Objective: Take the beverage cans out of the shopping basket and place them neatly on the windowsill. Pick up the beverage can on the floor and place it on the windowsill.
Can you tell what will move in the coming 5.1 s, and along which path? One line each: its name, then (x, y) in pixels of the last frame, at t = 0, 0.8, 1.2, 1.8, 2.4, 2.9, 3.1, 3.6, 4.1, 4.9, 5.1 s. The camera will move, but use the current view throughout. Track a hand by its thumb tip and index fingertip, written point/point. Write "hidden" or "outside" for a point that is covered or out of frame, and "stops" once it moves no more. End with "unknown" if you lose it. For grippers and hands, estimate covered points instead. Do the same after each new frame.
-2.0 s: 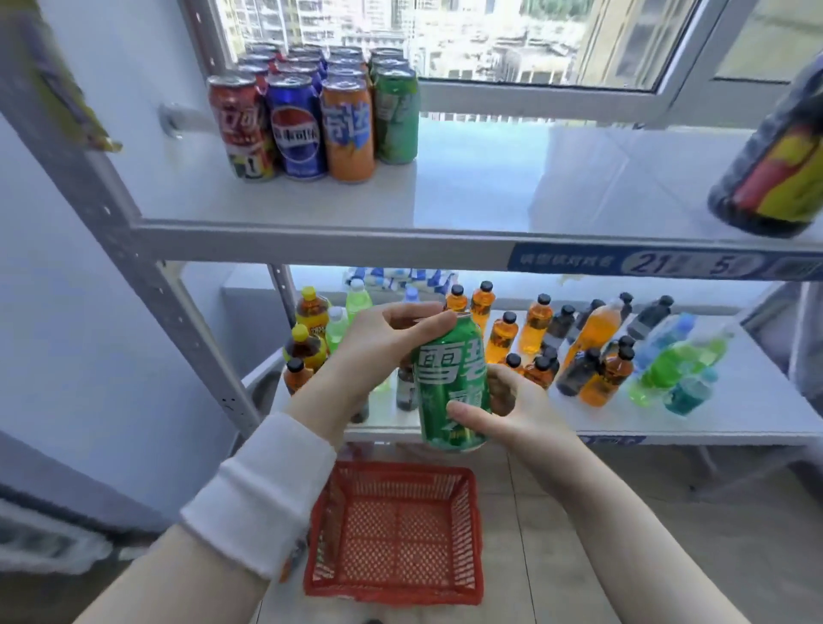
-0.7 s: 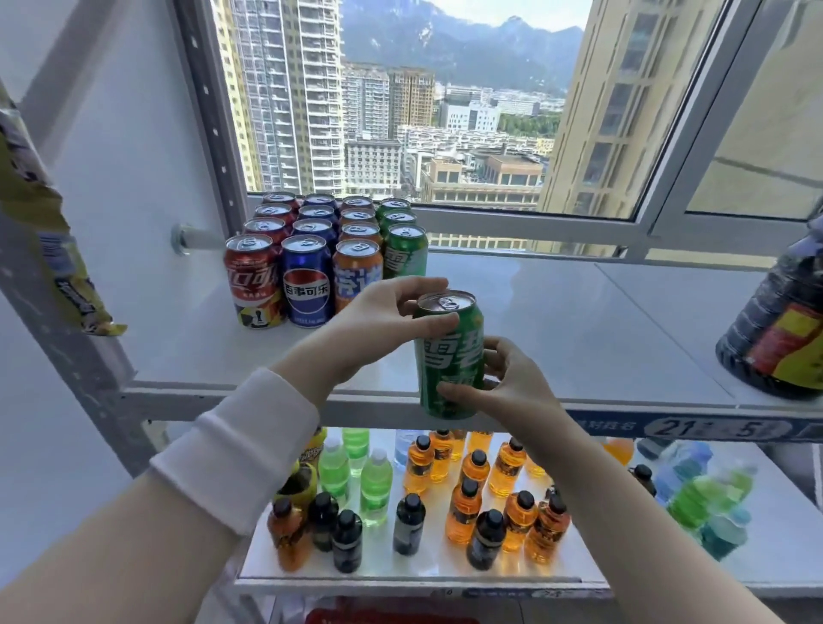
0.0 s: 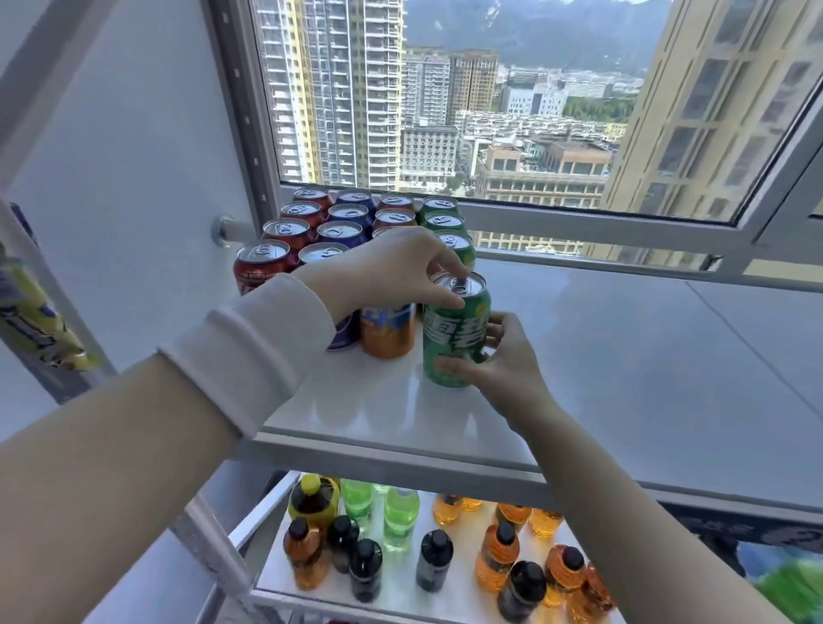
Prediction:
green Sprite can: (455, 329) (448, 310) (448, 311) (435, 315) stops
left hand: (465, 300)/(470, 275) (453, 279)/(464, 265) (451, 281)/(463, 264) (307, 455)/(337, 412) outside outside outside outside outside outside outside
right hand: (435, 360)/(470, 320) (416, 337)/(466, 297) (425, 338)/(464, 298) (385, 475)/(445, 419) outside outside outside outside outside outside outside

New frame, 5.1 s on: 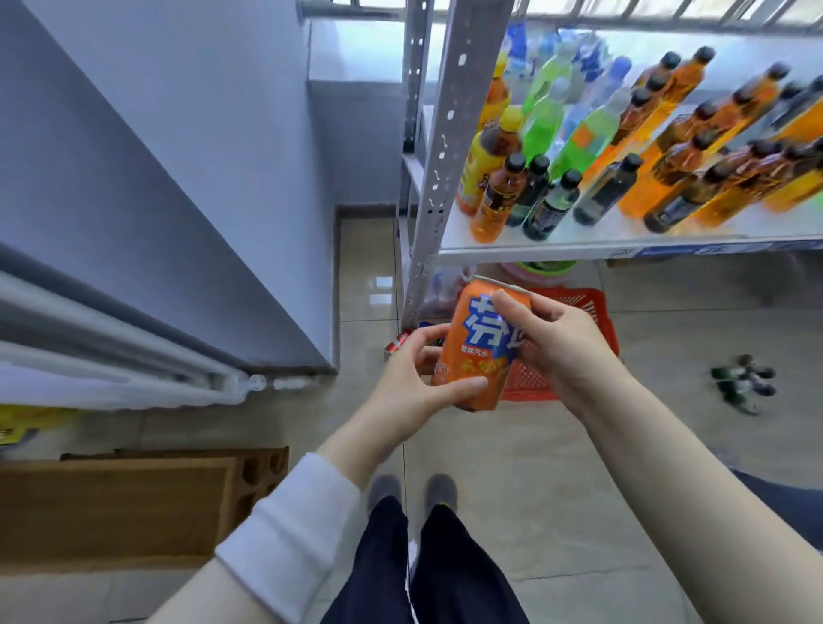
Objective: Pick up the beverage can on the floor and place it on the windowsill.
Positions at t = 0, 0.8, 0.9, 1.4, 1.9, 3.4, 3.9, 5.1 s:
orange Fanta can: (481, 344) outside outside outside outside outside stops
left hand: (485, 380)/(459, 327) outside/(809, 41) outside outside outside outside (630, 52)/outside (431, 361)/(420, 357)
right hand: (491, 299)/(487, 290) outside outside outside outside outside (717, 26)/outside (435, 382)/(453, 366)

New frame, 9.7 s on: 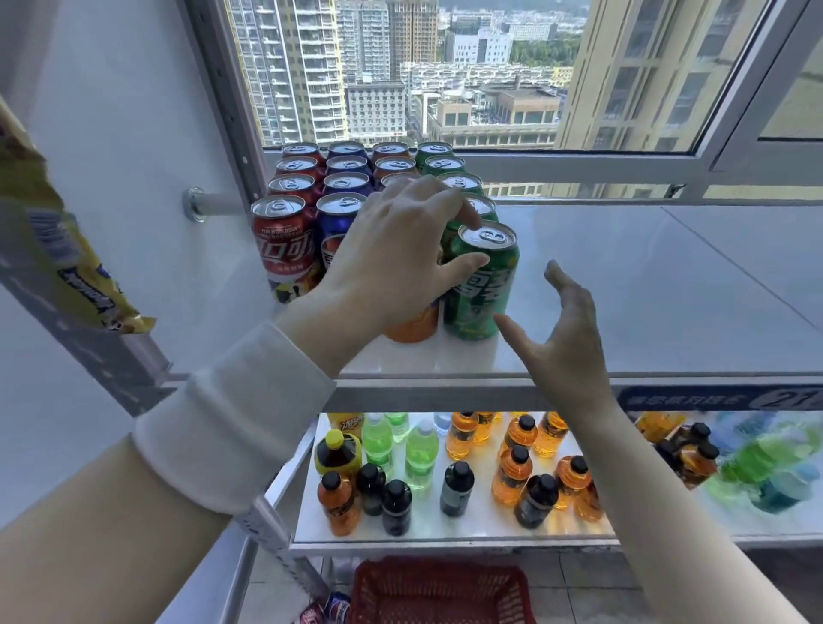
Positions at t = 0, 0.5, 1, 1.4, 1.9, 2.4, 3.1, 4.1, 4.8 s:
red Coca-Cola can: (310, 615) (310, 615) (310, 615) (310, 615) (310, 615) outside outside outside (240, 386)
left hand: (487, 252)/(473, 218) (228, 542)/(246, 499) outside outside outside outside/(300, 619) outside outside (243, 435)/(258, 358)
right hand: (494, 315)/(547, 261) (325, 550)/(390, 491) outside outside outside (312, 612)/(318, 620) outside outside (246, 329)/(300, 311)

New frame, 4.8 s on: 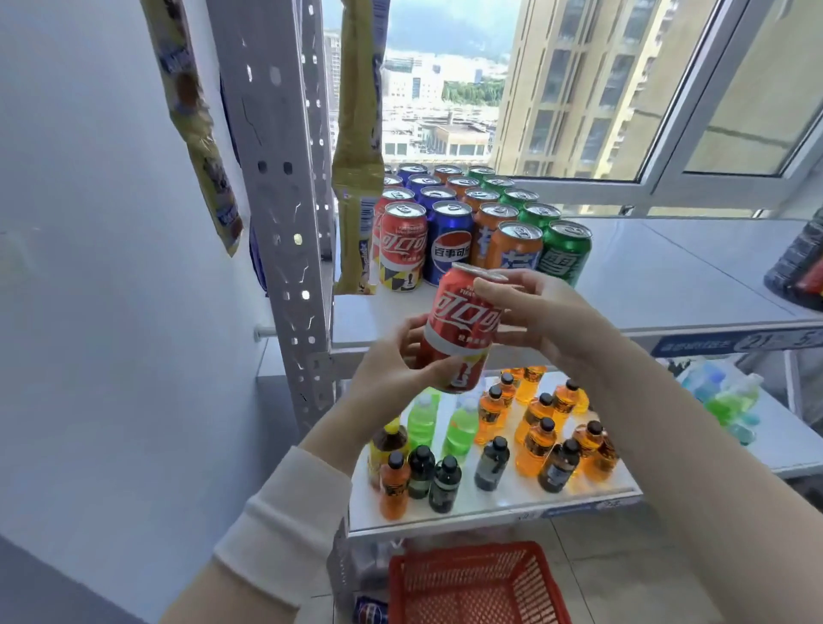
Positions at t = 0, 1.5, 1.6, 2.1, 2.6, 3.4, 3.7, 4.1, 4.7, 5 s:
red Coca-Cola can: (460, 328) (417, 270) (417, 268) (417, 269) (412, 260) stops
blue Pepsi can: (370, 610) (370, 610) (370, 610) (370, 610) (370, 610) (370, 610) (370, 610) (370, 610) (369, 623) outside
left hand: (469, 362)/(443, 317) (424, 301)/(395, 268) (424, 300)/(394, 267) (428, 304)/(386, 265) (363, 412)/(354, 364) outside outside (356, 621)/(345, 621) (362, 614)/(360, 616) outside
right hand: (473, 285)/(477, 280) (416, 249)/(423, 224) (417, 247)/(426, 224) (422, 260)/(450, 225) (402, 396)/(434, 345) outside outside (381, 617)/outside (379, 618)/outside outside

